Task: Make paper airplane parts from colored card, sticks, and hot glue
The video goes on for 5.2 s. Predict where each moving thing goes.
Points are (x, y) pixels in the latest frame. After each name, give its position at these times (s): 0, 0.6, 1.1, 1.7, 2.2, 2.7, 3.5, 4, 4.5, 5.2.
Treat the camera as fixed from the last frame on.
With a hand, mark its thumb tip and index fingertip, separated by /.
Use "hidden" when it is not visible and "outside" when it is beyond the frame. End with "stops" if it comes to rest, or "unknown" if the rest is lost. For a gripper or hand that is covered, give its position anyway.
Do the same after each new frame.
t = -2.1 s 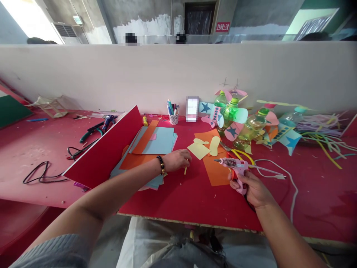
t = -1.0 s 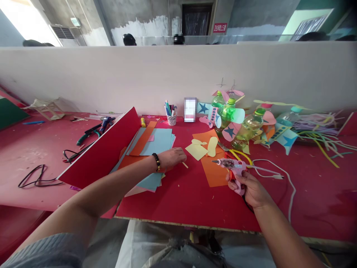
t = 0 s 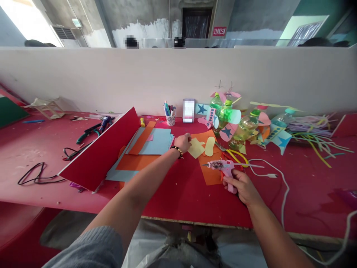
pink hot glue gun: (224, 168) (221, 170) (216, 172) hidden hidden hidden hidden hidden hidden hidden
pale yellow paper sheet: (196, 148) (183, 156) (187, 166) (188, 166) (189, 169) (189, 163) (194, 170) (193, 174) stops
left hand: (190, 144)/(189, 141) (180, 148)/(177, 147) (188, 156)/(187, 156) (188, 151)/(186, 157) (190, 155)/(190, 157) (191, 152)/(194, 158) (193, 161)/(192, 164) stops
right hand: (224, 177)/(224, 177) (220, 177)/(223, 174) (204, 155)/(204, 154) (195, 155)/(195, 154) (194, 157)/(193, 155) (196, 158)/(194, 154) (198, 156)/(198, 151) (194, 160)/(195, 159) (194, 159)/(195, 160) (193, 159)/(193, 161)

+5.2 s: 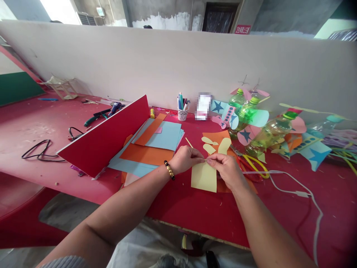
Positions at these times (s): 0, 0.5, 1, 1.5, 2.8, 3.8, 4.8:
right hand: (208, 159)/(205, 161) (207, 159)/(205, 158) (208, 158)/(206, 157) (208, 158)/(206, 157) (209, 157)/(208, 159) (213, 156)/(212, 157) (212, 156)/(211, 158)

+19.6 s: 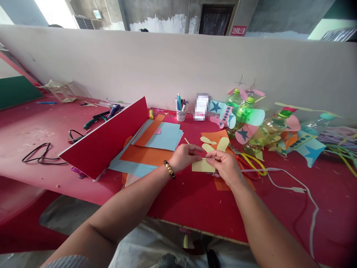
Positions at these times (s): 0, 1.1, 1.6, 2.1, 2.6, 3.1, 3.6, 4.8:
pale yellow paper sheet: (204, 165) (202, 165) (201, 166) (200, 166) (199, 167) (198, 168) (199, 168) (193, 182)
left hand: (203, 159)/(203, 153) (202, 161)/(203, 153) (201, 165)/(203, 152) (202, 166)/(203, 154) (202, 167)/(205, 153) (203, 169)/(206, 158) (204, 169)/(206, 157) (180, 187)/(194, 187)
right hand: (206, 158)/(206, 158) (206, 159)/(206, 156) (205, 160)/(205, 154) (204, 160)/(204, 156) (204, 161)/(204, 156) (205, 162)/(204, 156) (206, 159)/(207, 154) (193, 171)/(188, 164)

